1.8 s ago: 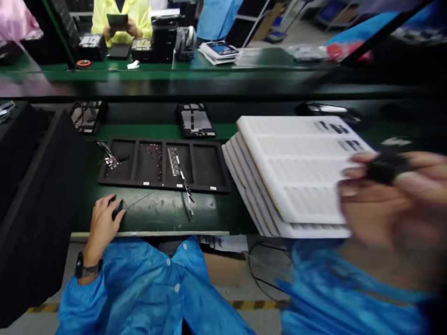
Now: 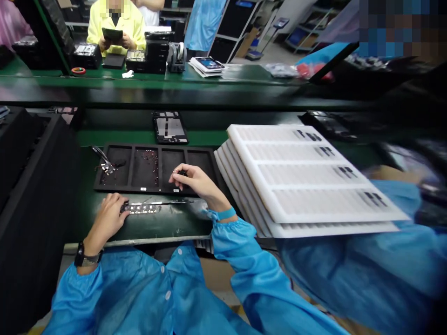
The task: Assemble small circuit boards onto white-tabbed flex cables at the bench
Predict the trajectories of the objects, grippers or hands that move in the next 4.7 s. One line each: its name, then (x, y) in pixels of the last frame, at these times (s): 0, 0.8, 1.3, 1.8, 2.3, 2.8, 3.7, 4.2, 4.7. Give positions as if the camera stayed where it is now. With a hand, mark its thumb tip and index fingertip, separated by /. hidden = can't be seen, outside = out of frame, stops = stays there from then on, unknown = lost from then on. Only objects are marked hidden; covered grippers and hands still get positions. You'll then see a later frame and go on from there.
small circuit board with white-tabbed flex cable: hidden hidden hidden hidden (123, 205) (152, 190) stops
bunch of small black modules: (182, 175) (171, 177) (169, 181) (169, 179) (170, 182) (166, 186) stops
left hand: (128, 209)/(129, 203) (122, 212)/(123, 207) (120, 211)/(120, 209) (120, 212)/(117, 215) (129, 207)/(127, 197) (152, 188)/(153, 188) stops
right hand: (172, 177)/(175, 177) (160, 177)/(162, 178) (159, 178)/(162, 179) (157, 179)/(161, 181) (157, 182)/(162, 184) (154, 189)/(157, 191) (153, 186)/(158, 188) stops

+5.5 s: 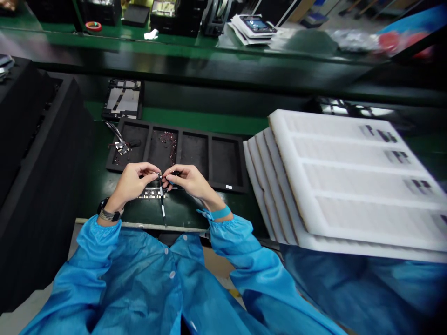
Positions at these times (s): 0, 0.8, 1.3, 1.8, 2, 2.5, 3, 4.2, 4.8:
small circuit board with white-tabbed flex cable: (160, 178) (158, 178) (159, 180) (156, 181) (150, 181) (119, 200) (118, 204) stops
flex cable assembly with black speaker: hidden hidden hidden hidden hidden (129, 146) (129, 144) (133, 142) (113, 64)
bunch of small black modules: (174, 178) (171, 185) (171, 189) (166, 192) (164, 181) hidden hidden hidden hidden
left hand: (159, 175)/(161, 173) (157, 178)/(158, 175) (158, 179)/(159, 177) (155, 180)/(158, 180) (149, 179)/(151, 178) (118, 199)/(118, 196) (116, 201)/(117, 198) stops
right hand: (165, 177)/(164, 177) (169, 181)/(160, 180) (170, 186)/(162, 183) (164, 189)/(159, 184) (165, 178)/(160, 176) (134, 146)/(132, 142) (134, 146)/(136, 146) (141, 148)/(138, 145) (112, 71)/(117, 75)

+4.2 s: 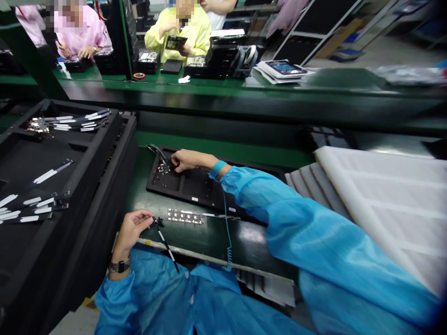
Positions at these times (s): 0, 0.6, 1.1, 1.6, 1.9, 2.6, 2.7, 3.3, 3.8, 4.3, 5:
small circuit board with white-tabbed flex cable: (158, 222) (157, 222) (155, 216) (152, 212) (155, 215) (178, 251) (171, 254) (181, 174) (223, 167) (218, 174) (218, 177)
flex cable assembly with black speaker: (170, 165) (170, 107) hidden hidden hidden hidden hidden hidden hidden hidden hidden
right hand: (178, 171)/(175, 168) (169, 111)/(171, 114) unknown

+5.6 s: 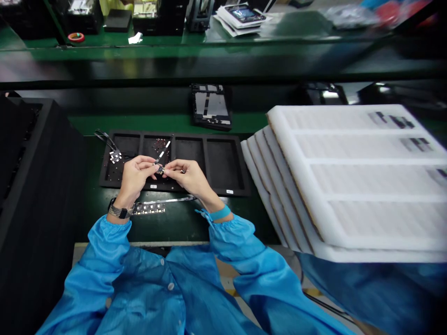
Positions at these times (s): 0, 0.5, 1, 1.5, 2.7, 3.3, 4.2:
strip of small circuit boards with flex cables: (150, 207) (150, 207) (150, 207) (150, 207) (150, 207) (147, 209) (157, 221)
small circuit board with white-tabbed flex cable: (160, 169) (162, 170) (181, 66) (204, 95) (156, 101) stops
bunch of small black modules: (178, 171) (181, 171) (207, 159) (210, 162) (191, 175) stops
left hand: (162, 166)/(155, 163) (163, 166)/(156, 163) (175, 89)/(177, 81) (194, 111)/(198, 107) (131, 162)/(132, 157) (133, 214)/(134, 206) (145, 226)/(144, 229)
right hand: (162, 171)/(163, 172) (162, 171)/(163, 172) (203, 162)/(200, 150) (205, 158)/(199, 155) (178, 172)/(178, 173) stops

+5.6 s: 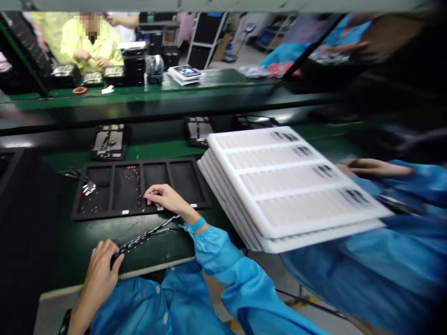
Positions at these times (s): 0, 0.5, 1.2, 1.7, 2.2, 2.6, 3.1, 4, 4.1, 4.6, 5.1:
small circuit board with white-tabbed flex cable: hidden hidden hidden hidden (112, 246) (138, 208) (141, 210) (141, 212) (142, 211) (142, 211) (78, 183)
bunch of small black modules: hidden hidden hidden (155, 196) (158, 197) (156, 200) (154, 203) (154, 206) (153, 205) (154, 205) hidden
right hand: (141, 197)/(144, 200) (141, 194)/(142, 197) (142, 196)/(144, 199) (144, 194)/(146, 197) (144, 200)/(146, 204) (143, 206)/(144, 208) (142, 208)/(144, 211) (141, 211)/(144, 214) (141, 212)/(144, 214) (141, 213)/(144, 215) (136, 178)/(134, 177)

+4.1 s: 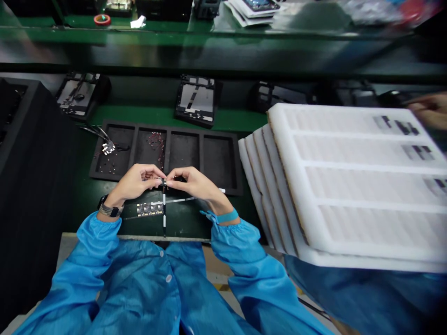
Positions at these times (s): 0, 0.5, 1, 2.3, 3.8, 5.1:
small circuit board with white-tabbed flex cable: (164, 182) (164, 182) (97, 138) (103, 143) (134, 163) (97, 66)
bunch of small black modules: (179, 179) (179, 179) hidden hidden hidden (202, 164)
left hand: (165, 183)/(165, 180) (166, 184)/(165, 181) (97, 141)/(93, 139) (104, 148)/(98, 138) (136, 160)/(129, 157) (107, 84)/(115, 82)
right hand: (164, 183)/(166, 186) (163, 184)/(165, 186) (159, 144)/(158, 142) (148, 140)/(146, 143) (133, 163)/(140, 165) (199, 153)/(198, 151)

